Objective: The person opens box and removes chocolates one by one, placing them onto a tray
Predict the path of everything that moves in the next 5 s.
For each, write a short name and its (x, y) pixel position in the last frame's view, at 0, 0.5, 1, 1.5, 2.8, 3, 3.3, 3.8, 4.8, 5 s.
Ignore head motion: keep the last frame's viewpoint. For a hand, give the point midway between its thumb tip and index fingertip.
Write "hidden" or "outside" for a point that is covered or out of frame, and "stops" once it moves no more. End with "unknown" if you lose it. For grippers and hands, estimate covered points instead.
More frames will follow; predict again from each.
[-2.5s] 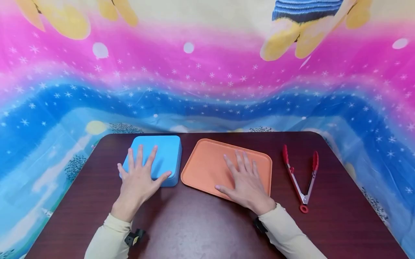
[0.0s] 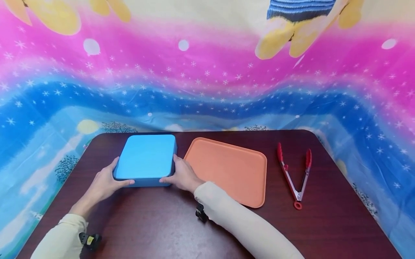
blue square lid: (146, 156) (146, 156) (147, 155) (146, 151) (147, 146) (148, 148) (151, 151) (153, 163) (153, 194) (150, 201)
left hand: (126, 168) (127, 169) (127, 167) (126, 161) (126, 156) (127, 159) (128, 163) (129, 173) (122, 203) (116, 208)
right hand: (167, 165) (168, 166) (168, 163) (168, 158) (172, 156) (173, 158) (177, 163) (180, 174) (184, 208) (182, 216)

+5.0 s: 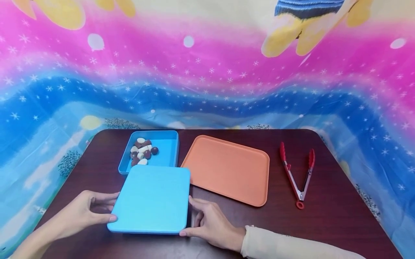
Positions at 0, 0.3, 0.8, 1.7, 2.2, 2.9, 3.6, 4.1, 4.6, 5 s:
blue square lid: (152, 199) (150, 208) (149, 211) stops
left hand: (119, 205) (114, 211) (117, 219) (120, 213) (127, 195) (132, 166) (123, 143) (125, 141) (127, 143) (127, 144)
right hand: (185, 214) (183, 223) (179, 222) (183, 221) (204, 211) (231, 192) (261, 177) (275, 174) (291, 170) (301, 170)

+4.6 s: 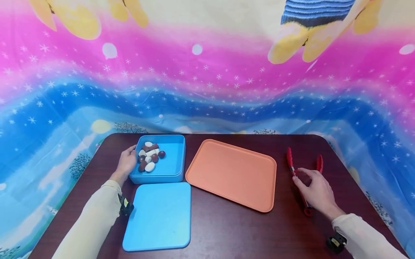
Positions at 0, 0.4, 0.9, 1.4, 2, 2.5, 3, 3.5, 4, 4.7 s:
red-tipped metal tongs: (306, 178) (306, 178) (307, 179) (309, 176) (309, 171) (303, 168) (288, 164) (268, 163) (251, 161) (231, 159)
right hand: (298, 175) (308, 175) (316, 183) (316, 182) (319, 177) (313, 176) (296, 170) (276, 168) (259, 164) (236, 162)

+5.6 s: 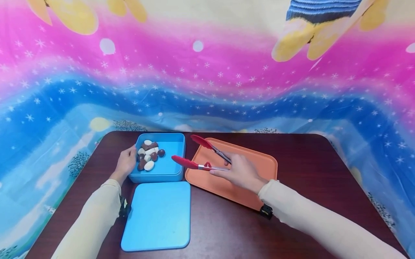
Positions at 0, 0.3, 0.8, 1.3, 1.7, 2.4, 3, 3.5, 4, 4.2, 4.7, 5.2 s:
red-tipped metal tongs: (210, 158) (198, 158) (188, 155) (183, 152) (180, 155) (179, 155) (179, 155) (187, 153) (197, 155) (203, 155) (217, 153) (229, 154)
round dark chocolate: (161, 153) (161, 153) (161, 153) (161, 153) (161, 153) (162, 153) (160, 150) (165, 147) (171, 146) (176, 146) (192, 144) (205, 144)
right hand: (216, 165) (204, 163) (195, 159) (189, 156) (186, 160) (186, 163) (187, 161) (195, 159) (203, 162) (208, 160) (222, 158) (235, 157)

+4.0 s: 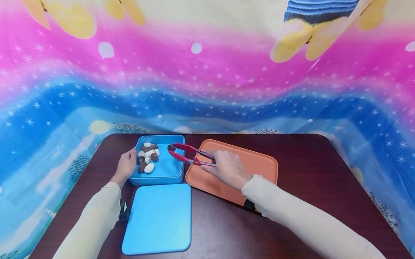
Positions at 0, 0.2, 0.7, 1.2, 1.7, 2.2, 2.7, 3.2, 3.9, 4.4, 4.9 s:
red-tipped metal tongs: (196, 157) (203, 157) (217, 155) (229, 155) (234, 156) (234, 156) (234, 156) (235, 151) (218, 150) (211, 154) (201, 158)
round dark chocolate: (171, 148) (176, 148) (191, 146) (205, 146) (212, 148) stops
right hand: (203, 164) (208, 161) (222, 159) (235, 159) (242, 159) (241, 160) (243, 160) (242, 153) (224, 152) (215, 157) (207, 162)

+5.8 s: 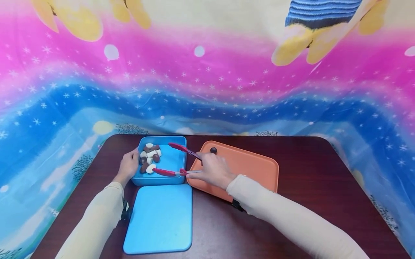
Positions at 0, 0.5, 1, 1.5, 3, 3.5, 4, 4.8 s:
red-tipped metal tongs: (187, 163) (180, 163) (175, 166) (174, 168) (190, 162) (209, 162) (226, 162) (243, 158)
oval white chocolate: (150, 168) (150, 168) (150, 168) (152, 169) (170, 158) (188, 156) (206, 157) (226, 153)
right hand: (192, 165) (184, 165) (181, 169) (178, 172) (197, 167) (215, 167) (232, 167) (250, 163)

